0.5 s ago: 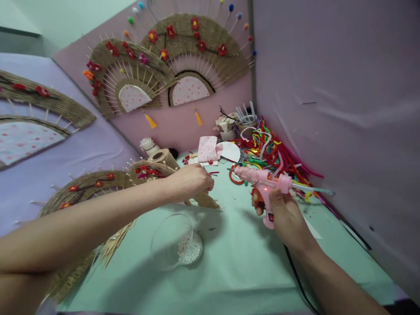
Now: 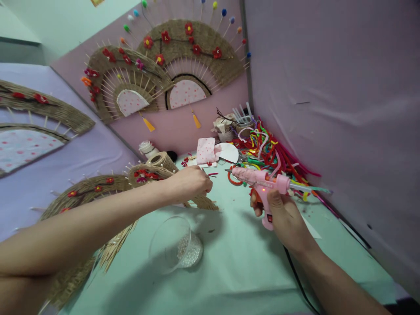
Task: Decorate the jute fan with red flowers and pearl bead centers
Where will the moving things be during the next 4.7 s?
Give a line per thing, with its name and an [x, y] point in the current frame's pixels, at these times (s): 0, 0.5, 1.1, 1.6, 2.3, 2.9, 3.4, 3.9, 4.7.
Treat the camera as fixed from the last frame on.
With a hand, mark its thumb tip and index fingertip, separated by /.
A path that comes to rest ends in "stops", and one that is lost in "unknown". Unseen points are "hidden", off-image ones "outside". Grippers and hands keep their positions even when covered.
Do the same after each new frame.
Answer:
pink hot glue gun: [262, 185] [263, 185] [263, 185] [263, 185] [263, 185] [262, 186] [261, 188] [258, 191] [253, 207]
left hand: [206, 189]/[203, 195] [206, 189]/[203, 195] [208, 193]/[208, 194] [205, 189]/[202, 194] [207, 190]/[201, 196] [193, 201]/[200, 200] [175, 255]/[170, 263] [179, 251]/[171, 261] [155, 213]/[152, 212]
right hand: [269, 188]/[253, 202] [270, 188]/[253, 205] [270, 189]/[253, 205] [270, 189]/[253, 205] [270, 188]/[253, 205] [269, 189]/[252, 204] [268, 191]/[250, 201] [264, 193]/[249, 204] [255, 210]/[248, 223]

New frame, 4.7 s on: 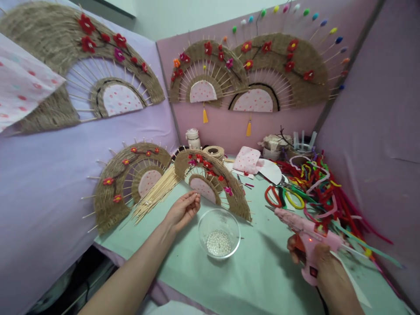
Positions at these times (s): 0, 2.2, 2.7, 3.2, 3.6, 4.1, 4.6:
pink hot glue gun: [310, 236] hidden [302, 241] [302, 241] [302, 241] [306, 233] [297, 229]
small white pearl bead: [198, 195] [203, 201] stops
left hand: [198, 196]/[195, 193] [202, 203]/[199, 199] [202, 200]/[201, 201] stops

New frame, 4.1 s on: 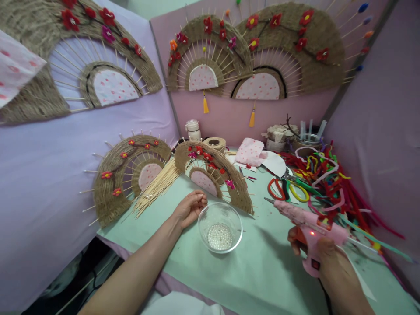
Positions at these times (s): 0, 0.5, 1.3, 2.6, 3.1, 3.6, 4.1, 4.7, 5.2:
pink hot glue gun: [312, 227] [301, 223] [296, 232] [296, 232] [297, 231] [299, 232] [335, 257] [375, 276] [375, 276]
left hand: [204, 196]/[201, 193] [205, 195]/[202, 193] [206, 195]/[204, 193] [207, 195]/[205, 194] [207, 195]/[205, 194] [206, 192]/[204, 191] [276, 192]/[282, 203] [260, 200]/[259, 207] [258, 200]/[258, 208]
right hand: [318, 232]/[291, 239] [308, 227]/[284, 237] [303, 233]/[283, 245] [303, 234]/[287, 249] [303, 233]/[287, 250] [303, 233]/[287, 249] [346, 263]/[306, 260] [398, 295]/[333, 271] [391, 290]/[330, 265]

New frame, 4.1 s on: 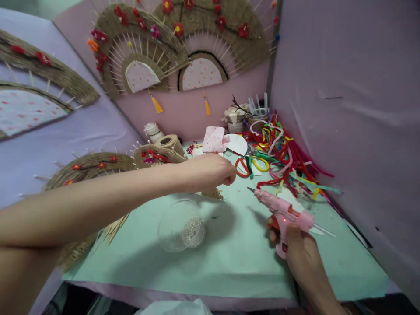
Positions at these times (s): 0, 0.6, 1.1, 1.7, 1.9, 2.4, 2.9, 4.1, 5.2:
pink hot glue gun: [285, 214] [313, 219] stops
left hand: [224, 175]/[229, 184] [223, 185]/[224, 192] [220, 186]/[223, 193] [219, 186]/[222, 193] [219, 186]/[223, 192] [219, 186]/[223, 192] [218, 186]/[221, 193] [222, 190]/[223, 192] [220, 188]/[222, 192]
right hand: [289, 218]/[268, 226] [326, 229]/[288, 226] [322, 227]/[286, 223] [322, 229]/[288, 226] stops

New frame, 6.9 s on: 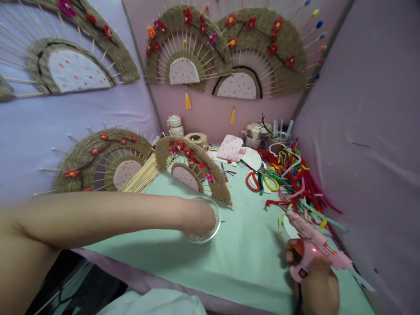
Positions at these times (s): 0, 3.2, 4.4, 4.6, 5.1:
pink hot glue gun: [315, 245] hidden [261, 262] [257, 262] [252, 261]
left hand: [194, 227]/[193, 233] [221, 110]/[222, 111] [223, 217]/[222, 218] stops

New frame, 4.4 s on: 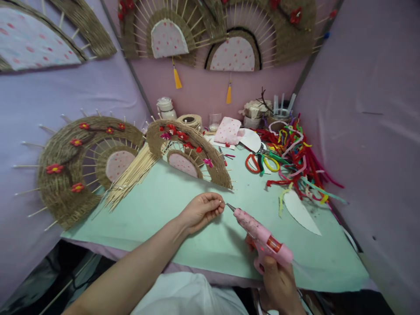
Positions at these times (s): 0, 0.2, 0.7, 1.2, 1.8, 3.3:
right hand: [262, 247]/[251, 242] [257, 249]/[246, 246] [255, 252]/[246, 253] [254, 254]/[245, 252] [255, 254]/[248, 256] [252, 252]/[238, 246]

